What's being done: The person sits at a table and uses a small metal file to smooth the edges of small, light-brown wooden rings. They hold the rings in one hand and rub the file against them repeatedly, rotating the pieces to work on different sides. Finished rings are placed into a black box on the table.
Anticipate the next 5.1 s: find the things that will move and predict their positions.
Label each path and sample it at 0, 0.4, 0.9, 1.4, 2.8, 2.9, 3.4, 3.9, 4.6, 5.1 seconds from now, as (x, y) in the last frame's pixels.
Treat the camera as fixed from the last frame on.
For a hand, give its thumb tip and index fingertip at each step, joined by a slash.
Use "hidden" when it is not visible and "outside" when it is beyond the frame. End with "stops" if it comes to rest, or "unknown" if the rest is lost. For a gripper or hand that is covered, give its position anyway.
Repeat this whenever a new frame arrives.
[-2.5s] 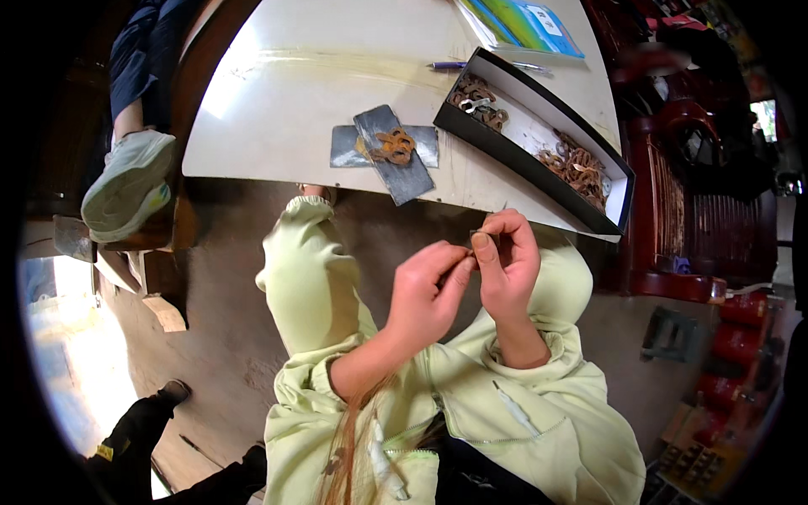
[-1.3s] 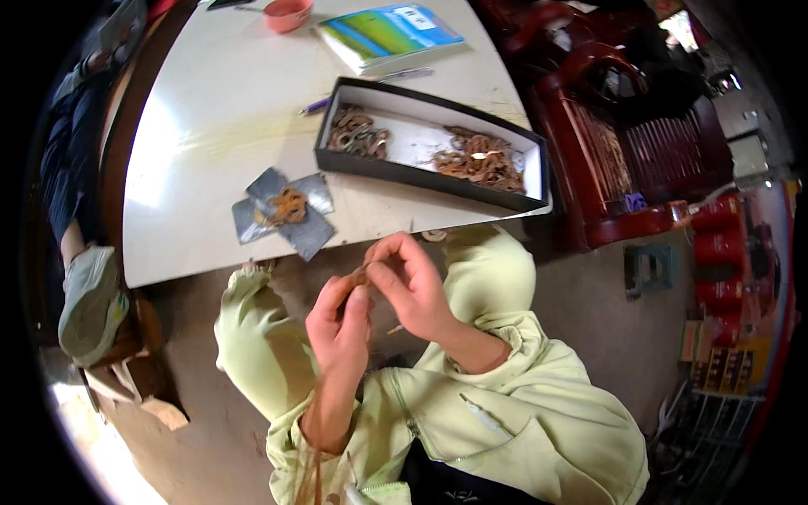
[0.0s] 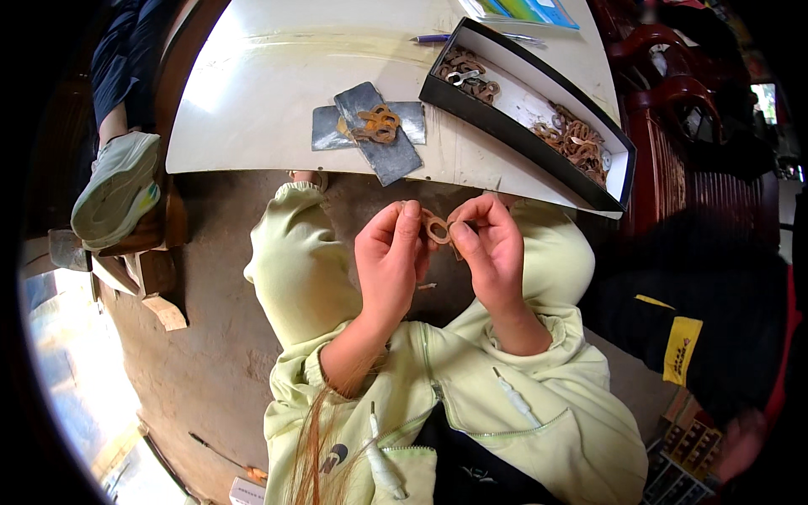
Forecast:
light-brown wooden ring with stem: (434, 226) (441, 232) (440, 230) (432, 231) (417, 215) (414, 217) (423, 216) (435, 221) (436, 215) (446, 226)
small folded gray sandpaper piece: (462, 230) (458, 228) (459, 231) (441, 233) hidden hidden (449, 220) (449, 225) (459, 223) (465, 217)
left hand: (410, 206)/(428, 225) (429, 215)/(437, 232) (437, 220)/(441, 237) (423, 223)/(430, 238) (417, 213)/(422, 236) (414, 210)/(419, 234) (419, 213)/(427, 232) (429, 216)/(438, 231) (429, 215)/(440, 227) (434, 210)/(446, 229)
right hand: (456, 227)/(462, 222) (453, 222)/(461, 221) (453, 226)/(458, 222) (447, 232)/(450, 226) (439, 223)/(441, 219) (438, 223)/(440, 220) (446, 225)/(448, 221) (457, 226)/(462, 220) (458, 226)/(464, 219) (473, 213)/(470, 210)

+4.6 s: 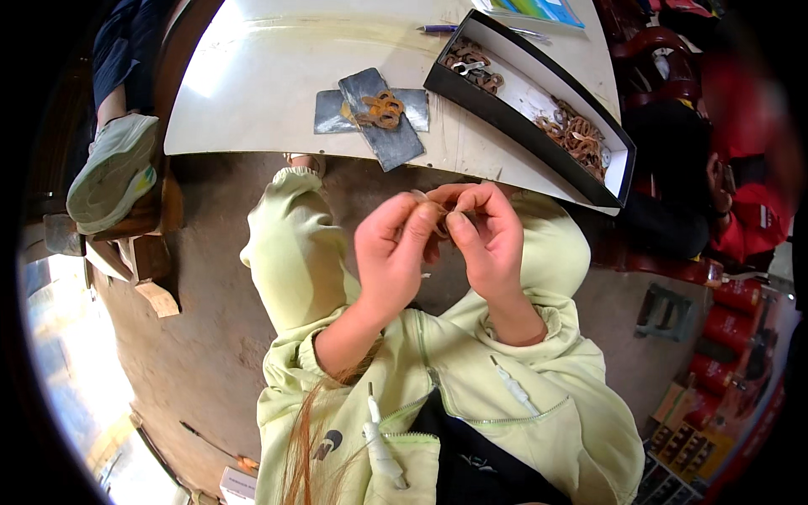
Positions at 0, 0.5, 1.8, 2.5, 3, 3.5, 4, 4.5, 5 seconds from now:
small folded gray sandpaper piece: (456, 215) (461, 209) (471, 209) (451, 212) (477, 197) (485, 213) (478, 208) stops
left hand: (426, 205)/(436, 219) (431, 200)/(443, 220) (430, 202)/(442, 216) (425, 198)/(437, 210) (430, 198)/(440, 206) (429, 199)/(441, 205) (426, 197)/(444, 203) (431, 202)/(440, 211) (438, 212)/(438, 220)
right hand: (455, 217)/(460, 211) (470, 205)/(467, 202) (471, 222)/(484, 192) (452, 219)/(454, 203) (471, 206)/(474, 193) (481, 210)/(482, 199) (484, 199)/(479, 187) (461, 208)/(465, 198) (458, 213)/(462, 205)

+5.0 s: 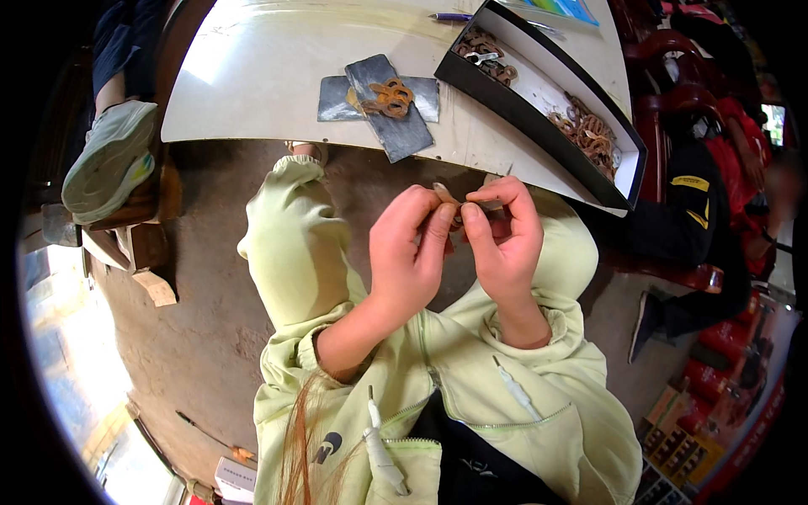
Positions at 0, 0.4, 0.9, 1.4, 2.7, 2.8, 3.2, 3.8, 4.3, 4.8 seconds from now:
right hand: (469, 209)/(473, 201) (469, 210)/(477, 203) (471, 211)/(479, 205) (470, 212)/(478, 206) (469, 211)/(476, 207) (469, 211)/(477, 207) (472, 211)/(478, 203) (479, 211)/(488, 200) (471, 204)/(483, 198) (471, 212)/(490, 207)

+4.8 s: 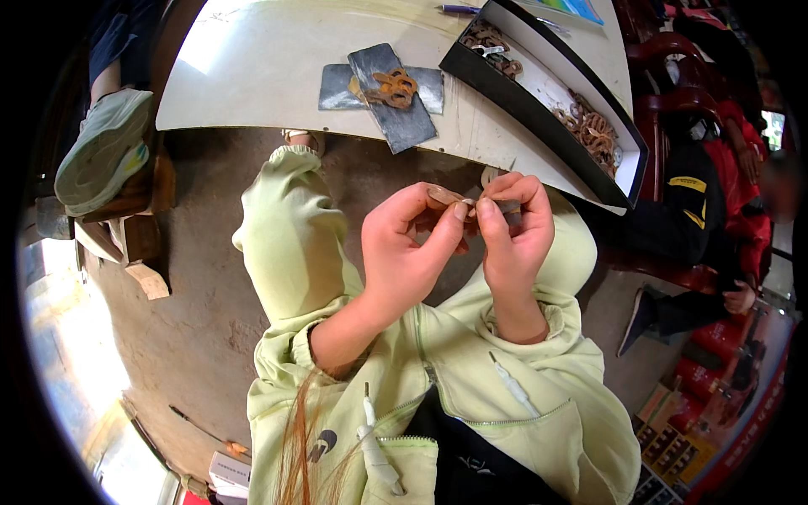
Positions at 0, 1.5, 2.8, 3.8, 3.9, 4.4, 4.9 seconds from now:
light-brown wooden ring with stem: (453, 199) (468, 201) (457, 189) (472, 201) stops
small folded gray sandpaper piece: (501, 206) (532, 202) (499, 193) (498, 192) (503, 186) (500, 185) (497, 188)
left hand: (454, 204)/(458, 205) (476, 218)/(480, 207) (460, 204)/(468, 203) (455, 208)/(468, 195) (456, 209)/(468, 196) (453, 209)/(464, 197) (451, 209)/(461, 196)
right hand: (475, 206)/(494, 201) (532, 198)/(531, 193) (483, 196)/(491, 185) (483, 196)/(498, 196) stops

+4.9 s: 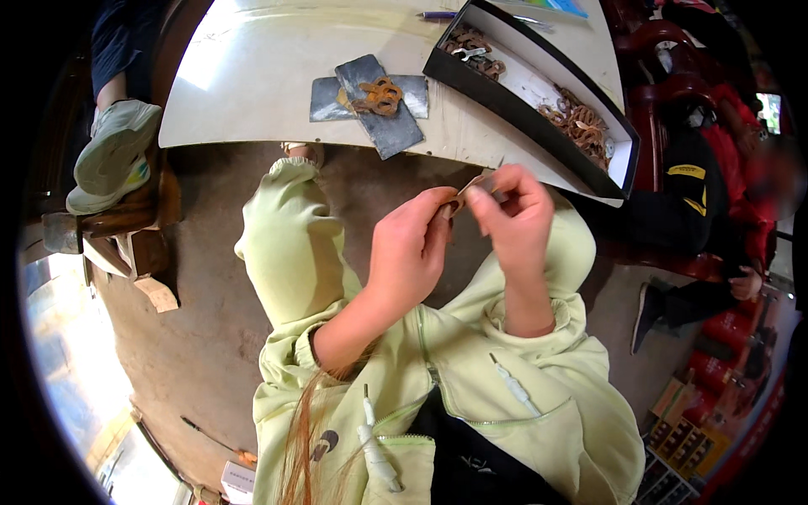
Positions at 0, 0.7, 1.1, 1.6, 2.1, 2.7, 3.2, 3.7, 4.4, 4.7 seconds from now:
light-brown wooden ring with stem: (458, 201) (456, 199) (465, 202) (474, 199) (470, 201) (472, 201) (471, 202) (467, 194) (436, 186) (439, 186)
small folded gray sandpaper piece: (484, 187) (477, 188) (504, 181) (516, 187) (503, 189) (508, 188) (506, 191) (522, 178) (473, 215) (487, 200)
left hand: (440, 210)/(449, 197) (440, 207)/(449, 194) (447, 213)/(456, 200) (457, 217)/(468, 206) (455, 223)/(462, 202) (454, 222)/(463, 196) (451, 221)/(460, 195) (455, 210)/(466, 200) (433, 192)/(445, 194) (438, 199)/(448, 196)
right hand: (467, 196)/(485, 198) (466, 196)/(485, 200) (488, 187)/(506, 191) (502, 189)/(514, 186) (491, 185)/(503, 184) (492, 185)/(504, 191) (489, 185)/(499, 187) (511, 173)/(523, 178) (457, 214)/(479, 211) (469, 203)/(487, 202)

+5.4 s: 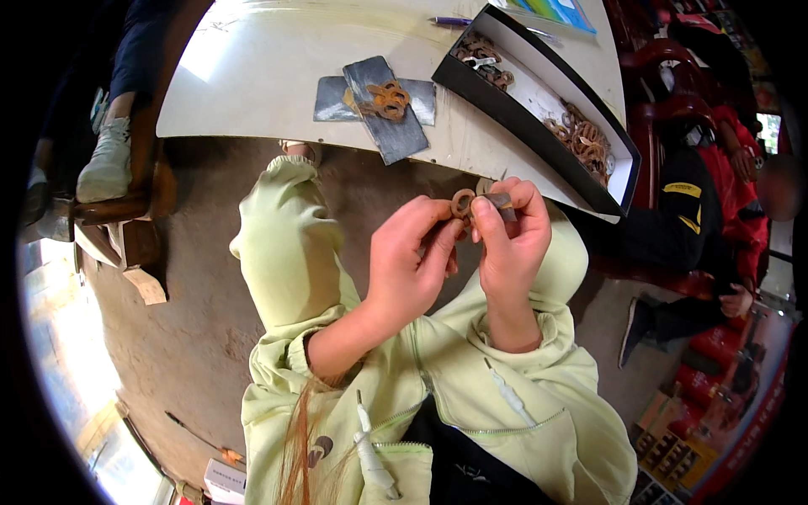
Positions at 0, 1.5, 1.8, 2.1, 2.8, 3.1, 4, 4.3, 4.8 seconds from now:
light-brown wooden ring with stem: (462, 208) (473, 216) (468, 216) (466, 215) (487, 239) (469, 221) (466, 215) (467, 216) hidden
small folded gray sandpaper piece: (496, 206) (509, 200) (503, 204) (500, 205) (500, 198) (511, 208) (515, 206) (506, 204) (490, 201)
left hand: (454, 225)/(457, 220) (468, 233)/(473, 232) (462, 235)/(464, 234) (460, 235)/(460, 233) (473, 252)/(474, 245) (459, 236)/(465, 237) (458, 230)/(462, 228) (455, 231)/(459, 228) (474, 248)/(475, 239)
right hand: (472, 205)/(495, 209) (499, 201)/(501, 202) (486, 203)/(495, 204) (483, 207)/(493, 207) (487, 198)/(496, 200) (495, 211)/(497, 206) (496, 207)/(500, 202) (486, 205)/(497, 206) (480, 202)/(493, 207)

